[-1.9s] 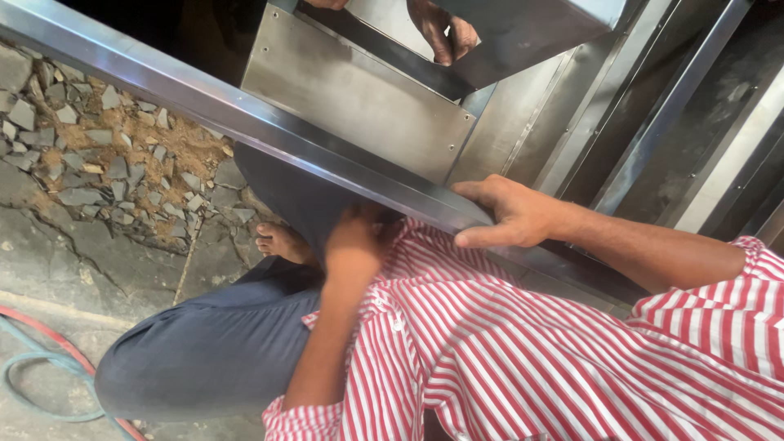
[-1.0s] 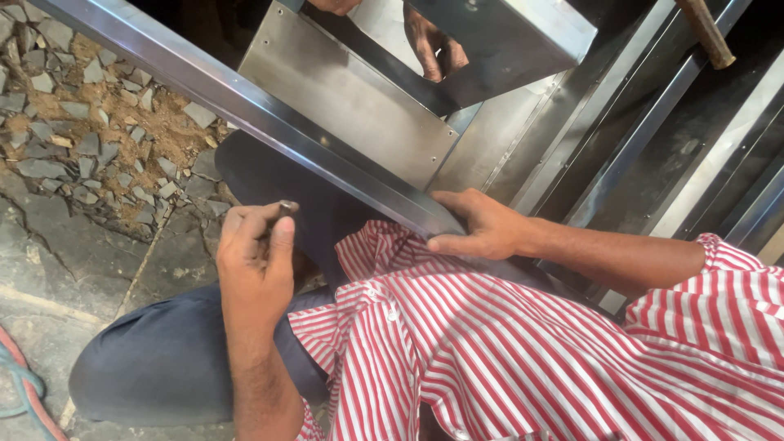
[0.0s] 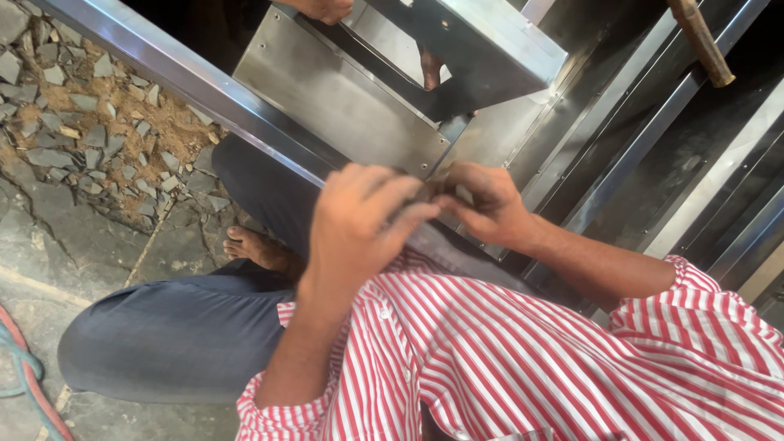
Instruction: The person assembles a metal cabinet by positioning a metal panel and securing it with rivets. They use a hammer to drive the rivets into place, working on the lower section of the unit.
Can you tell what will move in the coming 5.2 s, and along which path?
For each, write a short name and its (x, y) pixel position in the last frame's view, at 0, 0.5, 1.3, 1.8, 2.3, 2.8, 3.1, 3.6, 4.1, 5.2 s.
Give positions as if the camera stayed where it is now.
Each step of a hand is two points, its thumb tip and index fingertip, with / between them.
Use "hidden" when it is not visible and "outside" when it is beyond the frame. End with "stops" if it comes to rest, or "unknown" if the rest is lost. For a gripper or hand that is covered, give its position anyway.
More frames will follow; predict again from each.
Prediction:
small dark metal punch: (431, 194) (463, 153) (455, 140) (455, 137) (454, 142) (454, 143) (453, 142) (476, 109) outside (315, 1)
left hand: (430, 211)/(413, 186) (349, 118)/(370, 68) (346, 116)/(367, 70) (353, 121)/(365, 78) (355, 123)/(368, 78) (356, 109)/(365, 77) (355, 115)/(364, 75) (368, 96)/(359, 110) (364, 113)/(367, 109) (363, 127)/(364, 126)
right hand: (437, 201)/(440, 191) (456, 156)/(455, 158) (445, 150)/(454, 143) (446, 149)/(454, 140) (445, 153)/(450, 145) (445, 150)/(448, 145) (446, 151)/(448, 146) (469, 116)/(468, 109) outside (305, 15)/(303, 8)

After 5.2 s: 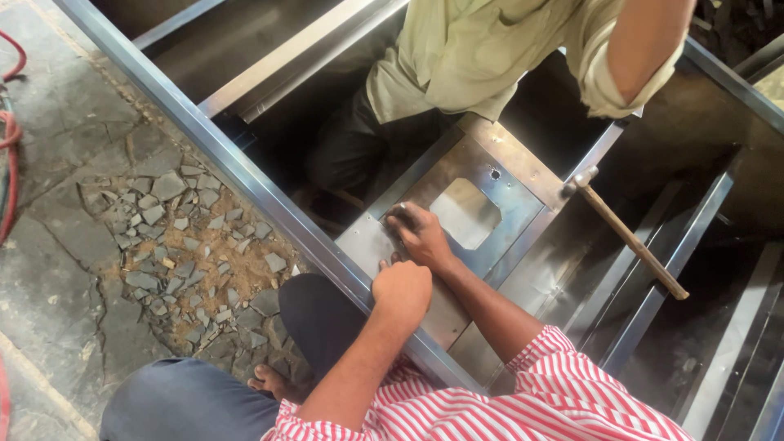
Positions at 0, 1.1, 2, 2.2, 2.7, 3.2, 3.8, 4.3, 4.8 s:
small dark metal punch: (399, 214) (403, 218) (433, 208) (423, 210) (314, 247) (251, 228) (253, 226) (255, 225) (472, 235)
left hand: (415, 291)/(415, 290) (419, 278)/(417, 283) (419, 287)/(421, 282) (426, 297)/(427, 289) (431, 284)/(429, 261) (317, 329)/(320, 322) (98, 261)/(109, 258) (182, 272)/(183, 266) (413, 281)/(405, 259)
right hand: (392, 220)/(391, 217) (391, 221)/(393, 216) (430, 207)/(430, 204) (416, 209)/(416, 204) (316, 258)/(308, 251) (249, 239)/(247, 238) (189, 222)/(185, 215) (244, 235)/(241, 229) (461, 241)/(461, 237)

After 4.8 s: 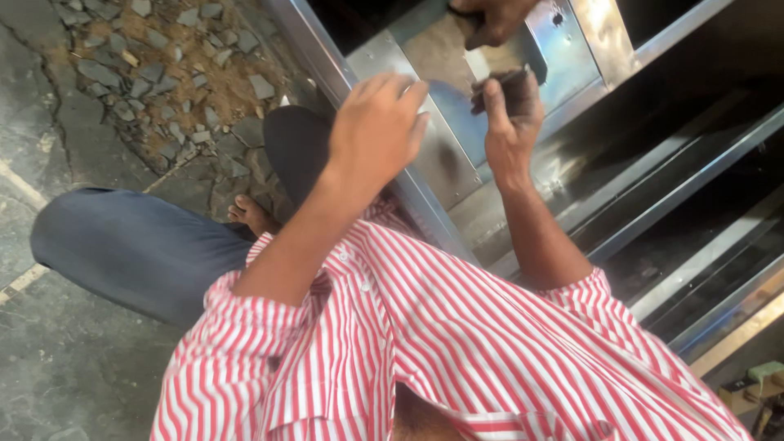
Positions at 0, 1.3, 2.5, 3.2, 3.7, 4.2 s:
small dark metal punch: (505, 77) (473, 150) (472, 147) (427, 26) (420, 32) hidden
left hand: (420, 123)/(416, 91) (415, 120)/(420, 106) (421, 121)/(423, 109) (412, 135)/(411, 110) (413, 140)/(414, 108) (409, 146)/(410, 112)
right hand: (489, 82)/(490, 79) (460, 155)/(464, 148) (463, 152)/(467, 145) (407, 21)/(408, 22) (397, 29)/(398, 29) (399, 34)/(405, 40)

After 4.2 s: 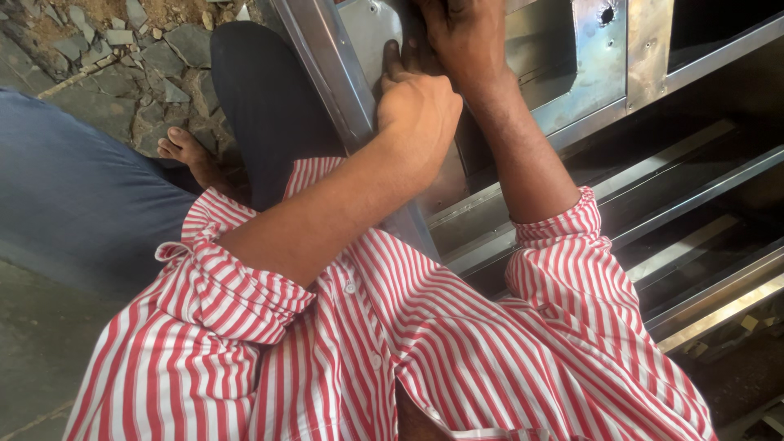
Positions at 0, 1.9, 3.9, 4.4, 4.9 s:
small dark metal punch: hidden hidden hidden (395, 25) (447, 37)
left hand: (402, 139)/(410, 95) (410, 124)/(414, 105) (407, 139)/(418, 119) (425, 124)/(433, 109) (417, 111)/(425, 84)
right hand: outside (411, 10)/outside unknown

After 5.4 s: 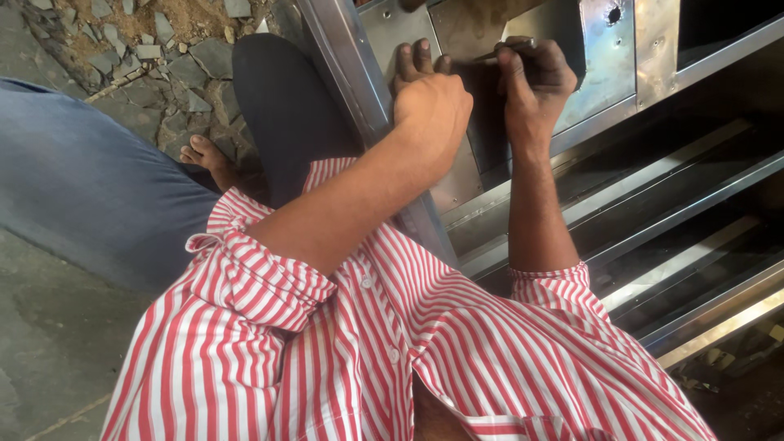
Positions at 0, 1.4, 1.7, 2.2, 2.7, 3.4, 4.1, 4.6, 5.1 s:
small dark metal punch: (507, 50) (503, 52) (504, 52) (505, 50) (503, 32) (487, 9) hidden hidden hidden
left hand: (422, 134)/(437, 99) (421, 141)/(432, 105) (420, 137)/(431, 104) (421, 136)/(435, 100) (419, 135)/(431, 101) (422, 134)/(434, 98) (421, 140)/(428, 108) (426, 127)/(433, 117) (427, 120)/(433, 100)
right hand: (504, 50)/(510, 46) (494, 55)/(501, 51) (496, 55)/(503, 49) (498, 54)/(513, 42) (497, 33)/(508, 25) (488, 9)/outside (435, 0)/(448, 7) (431, 13)/(437, 11) unknown

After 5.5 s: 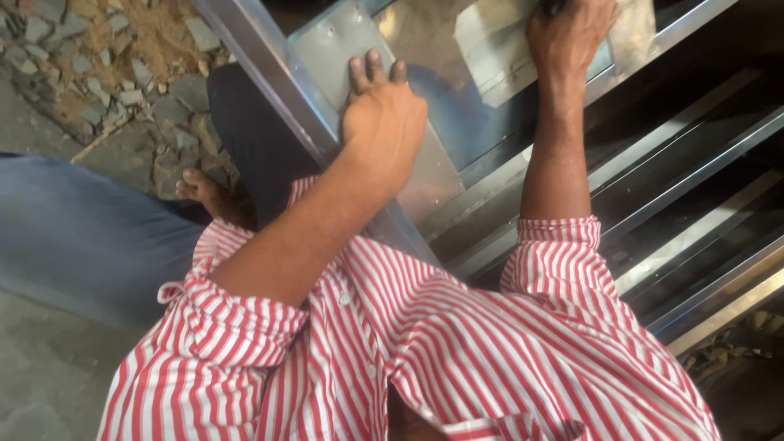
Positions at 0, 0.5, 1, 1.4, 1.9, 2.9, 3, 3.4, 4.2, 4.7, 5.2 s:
small dark metal punch: (554, 6) (555, 3) (463, 10) (357, 17) (354, 20) (351, 15) (349, 12) (355, 15) (435, 112) hidden hidden
left hand: (387, 132)/(392, 107) (391, 135)/(397, 109) (391, 139)/(394, 108) (390, 137)/(387, 118) (387, 140)/(383, 114) (395, 125)/(387, 92) (397, 123)/(389, 91) (400, 121)/(396, 93) (391, 96)/(392, 86) (368, 109)/(361, 111) (364, 111)/(361, 119)
right hand: (552, 13)/outside (563, 16)/outside (466, 7)/outside (364, 27)/(359, 11) (360, 30)/(354, 15) (367, 32)/(356, 17) (370, 32)/(356, 19) (376, 34)/(364, 19) (423, 105)/(412, 84) (348, 164)/(338, 135) (348, 159)/(340, 136)

